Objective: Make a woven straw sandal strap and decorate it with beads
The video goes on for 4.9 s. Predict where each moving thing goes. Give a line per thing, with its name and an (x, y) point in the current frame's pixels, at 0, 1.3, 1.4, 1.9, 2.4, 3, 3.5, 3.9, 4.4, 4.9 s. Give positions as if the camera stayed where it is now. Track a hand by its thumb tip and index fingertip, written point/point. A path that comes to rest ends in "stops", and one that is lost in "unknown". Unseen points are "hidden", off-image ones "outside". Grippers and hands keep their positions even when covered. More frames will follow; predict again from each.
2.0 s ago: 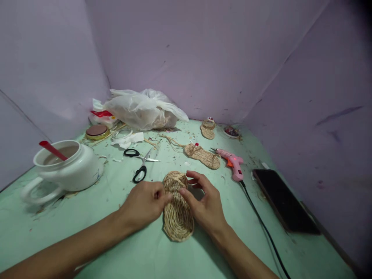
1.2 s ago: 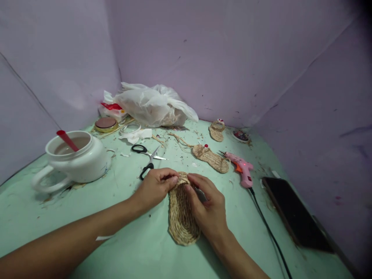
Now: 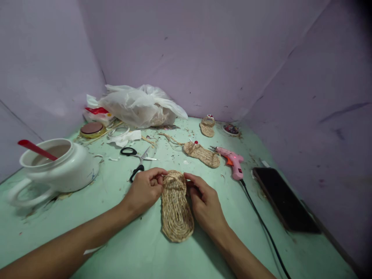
woven straw sandal: (176, 207) (178, 191) (178, 191) (183, 196) (179, 178) (191, 198) (198, 196) (196, 199) (198, 211) (193, 197)
black-handled scissors: (138, 160) (138, 160) (138, 160) (138, 160) (138, 160) (138, 160) (138, 160) (136, 156) (139, 158) (149, 162)
left hand: (161, 188)/(170, 178) (165, 179)/(161, 172) (165, 179)/(161, 170) (162, 169)/(162, 170) (160, 167)/(156, 172) (164, 176)/(164, 175) (136, 160)/(139, 162) (136, 168)/(137, 168) (133, 166)/(133, 169) (150, 171)/(144, 167)
right hand: (192, 190)/(181, 175) (195, 180)/(190, 179) (187, 191)/(185, 182) (186, 192)/(192, 172) (207, 172)/(201, 167) (193, 184)/(173, 200) (198, 185)/(198, 168) (195, 182)/(196, 171) (197, 187)/(201, 181) (204, 180)/(203, 171)

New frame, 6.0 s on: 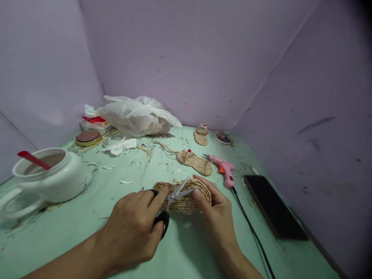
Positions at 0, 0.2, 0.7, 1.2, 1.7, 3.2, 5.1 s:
woven straw sandal: (183, 198) (181, 199) (178, 204) (178, 204) (178, 206) (181, 205) (177, 195)
black-handled scissors: (167, 204) (170, 203) (175, 207) (177, 208) (179, 210) (169, 195) (163, 203)
left hand: (157, 215)/(169, 189) (159, 214)/(170, 188) (162, 221)/(172, 192) (161, 226)/(172, 195) (162, 231)/(176, 191) (155, 206)/(168, 173) (149, 215)/(159, 192)
right hand: (192, 188)/(192, 177) (192, 191)/(193, 182) (189, 197)/(188, 192) (190, 198)/(188, 191) (187, 201)/(184, 197) (190, 195)/(191, 189) (187, 193)/(187, 186)

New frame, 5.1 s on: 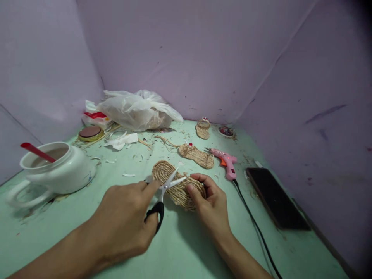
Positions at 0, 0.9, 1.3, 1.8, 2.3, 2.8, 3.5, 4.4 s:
woven straw sandal: (178, 187) (177, 193) (177, 191) (177, 191) (177, 191) (176, 190) (173, 182) (180, 173)
black-handled scissors: (162, 191) (170, 193) (171, 192) (171, 193) (172, 195) (172, 197) (129, 158) (132, 161)
left hand: (150, 205)/(161, 183) (159, 212)/(167, 188) (163, 211)/(167, 191) (161, 213)/(167, 199) (162, 212)/(167, 192) (156, 218)/(167, 204) (124, 165)/(123, 161) (161, 176)/(163, 170)
right hand: (188, 184)/(188, 178) (183, 190)/(181, 185) (183, 192)/(179, 191) (183, 192)/(180, 191) (186, 191)/(181, 189) (187, 191)/(181, 191) (187, 181)/(183, 175) (199, 174)/(197, 168)

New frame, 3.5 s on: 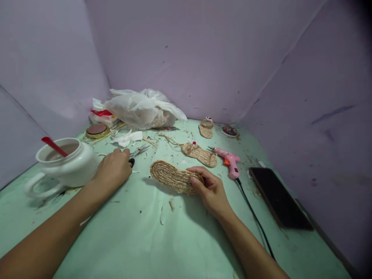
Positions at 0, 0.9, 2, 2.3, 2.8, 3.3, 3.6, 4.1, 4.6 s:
woven straw sandal: (177, 178) (185, 170) (208, 207) (208, 210) (206, 204) (203, 207) (202, 209) (200, 209) (194, 196)
left hand: (129, 162)/(128, 158) (166, 172)/(168, 167) (191, 226)/(207, 217) (172, 187)/(170, 170) (193, 181)/(202, 181) (189, 192)/(195, 187) (188, 189)/(191, 193) (187, 176)/(191, 174) (185, 179)/(190, 181)
right hand: (191, 178)/(187, 172) (203, 171)/(200, 165) (214, 184)/(215, 172) (213, 198)/(215, 175) (209, 188)/(205, 178) (212, 197)/(209, 191) (213, 196)/(209, 196) (205, 200)/(211, 191) (199, 193)/(196, 186)

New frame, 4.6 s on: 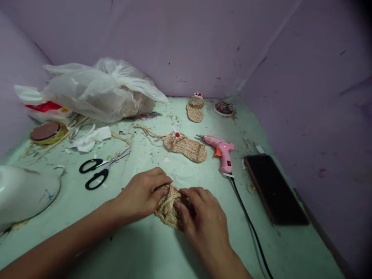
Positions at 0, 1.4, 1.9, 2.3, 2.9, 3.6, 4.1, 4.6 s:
woven straw sandal: (176, 208) (178, 213) (191, 222) (186, 218) (186, 212) (193, 223) (187, 214) (180, 215)
left hand: (164, 189)/(172, 188) (164, 192)/(172, 184) (179, 227)/(183, 221) (178, 230)/(177, 225) (182, 227)/(181, 224) (180, 224)/(183, 219) (141, 200)/(143, 192) (152, 202)/(157, 200)
right hand: (182, 203)/(179, 194) (184, 218)/(187, 197) (189, 230)/(184, 216) (190, 225)/(182, 219) (190, 223)/(187, 226) (187, 226)/(187, 222) (201, 216)/(210, 193) (196, 222)/(192, 207)

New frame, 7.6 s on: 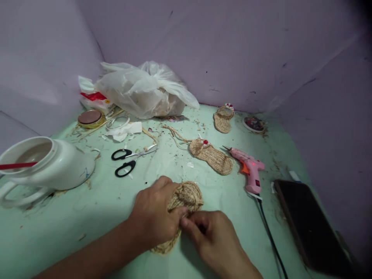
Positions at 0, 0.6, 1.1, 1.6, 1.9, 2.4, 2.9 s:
left hand: (178, 204)/(181, 191) (174, 196)/(181, 200) (174, 203)/(181, 202) (174, 201)/(179, 205) (176, 202)/(180, 207) (175, 207)/(185, 205) (176, 206)/(184, 205)
right hand: (189, 221)/(196, 241) (191, 189)/(181, 189) (187, 192)/(181, 195) (197, 199)/(186, 194) (192, 200)/(179, 195) (195, 200)/(184, 193) (198, 203)/(185, 196)

